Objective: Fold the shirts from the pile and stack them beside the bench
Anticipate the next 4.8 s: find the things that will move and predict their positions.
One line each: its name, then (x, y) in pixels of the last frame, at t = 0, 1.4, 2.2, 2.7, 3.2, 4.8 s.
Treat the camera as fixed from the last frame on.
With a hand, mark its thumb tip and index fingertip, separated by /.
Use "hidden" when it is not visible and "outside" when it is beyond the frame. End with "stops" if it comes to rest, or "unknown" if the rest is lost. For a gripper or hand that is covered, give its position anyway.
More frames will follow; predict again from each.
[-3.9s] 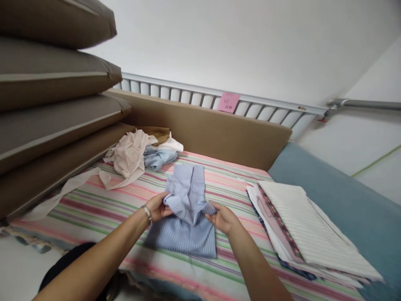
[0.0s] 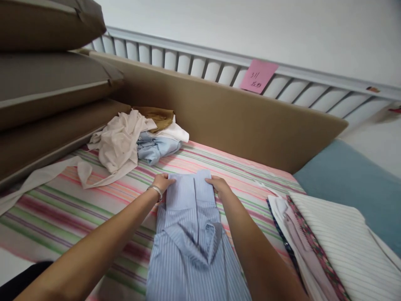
blue striped shirt: (193, 247) (190, 292) (187, 286) (185, 261) (187, 262) (182, 250)
left hand: (177, 180)/(176, 181) (200, 236)/(198, 224) unknown

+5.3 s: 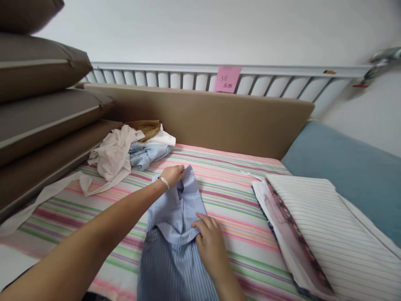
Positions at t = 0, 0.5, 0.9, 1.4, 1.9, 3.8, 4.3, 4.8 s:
blue striped shirt: (174, 238) (176, 275) (178, 291) outside outside (170, 277) (176, 255) (179, 258)
left hand: (184, 174)/(183, 172) (196, 250)/(195, 248) (153, 222)/(155, 214) outside outside (142, 244)/(138, 252) (161, 224)/(160, 218) (158, 224)/(156, 227)
right hand: (204, 235)/(192, 228) (209, 276)/(194, 273) (212, 276)/(198, 273) (215, 294)/(203, 287) outside/(225, 290) (207, 241)/(203, 244) (200, 226)/(207, 215) (217, 239)/(218, 229)

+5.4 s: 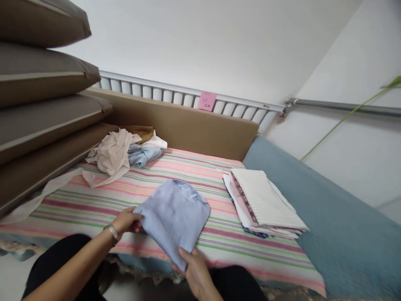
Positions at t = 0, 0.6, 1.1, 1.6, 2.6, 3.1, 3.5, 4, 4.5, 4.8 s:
left hand: (145, 216)/(142, 215) (167, 211)/(172, 207) (196, 199)/(197, 200) (197, 209)/(198, 201) (197, 210)/(203, 203) (178, 239)/(182, 226) (185, 246)/(188, 224) (185, 235)/(186, 223) (171, 198)/(169, 188) (175, 184)/(180, 183)
right hand: (180, 247)/(181, 242) (208, 222)/(209, 220) (204, 215)/(206, 213) (204, 217)/(204, 215) (208, 201)/(203, 203) (200, 204)/(198, 203) unknown

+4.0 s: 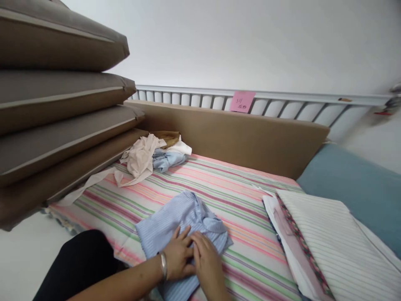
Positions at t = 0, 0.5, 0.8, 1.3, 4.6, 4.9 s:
blue striped shirt: (182, 234) (182, 234) (185, 240) (186, 240) outside outside
left hand: (199, 271)/(202, 252) (189, 213)/(189, 200) (194, 197)/(200, 196) (189, 195)/(192, 196) (235, 283)/(227, 260) (373, 221)/(335, 203)
right hand: (198, 245)/(193, 235) (196, 247)/(193, 233) (197, 249)/(194, 234) (204, 244)/(198, 236) outside outside

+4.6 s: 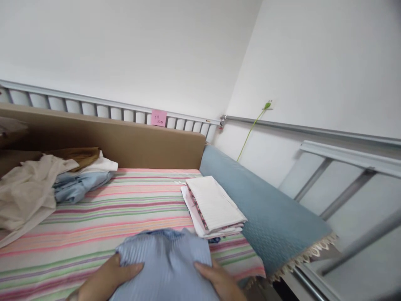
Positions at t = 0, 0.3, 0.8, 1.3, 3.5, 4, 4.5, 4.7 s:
blue striped shirt: (164, 269) (224, 188) (224, 194) (222, 196) hidden hidden (167, 200) (167, 200)
cream blouse with long ties: (26, 191) (26, 191) (26, 191) (26, 191) (23, 199) (50, 221) (64, 250) (64, 250)
left hand: (144, 263)/(146, 252) (201, 185)/(196, 181) (211, 206)/(204, 204) (207, 207)/(202, 203) (17, 231)/(10, 224) (83, 247)/(77, 250) (77, 253)/(77, 252) (79, 254)/(82, 239)
right hand: (197, 262)/(189, 254) (232, 181)/(225, 178) (230, 198)/(230, 198) (229, 195)/(232, 191) unknown

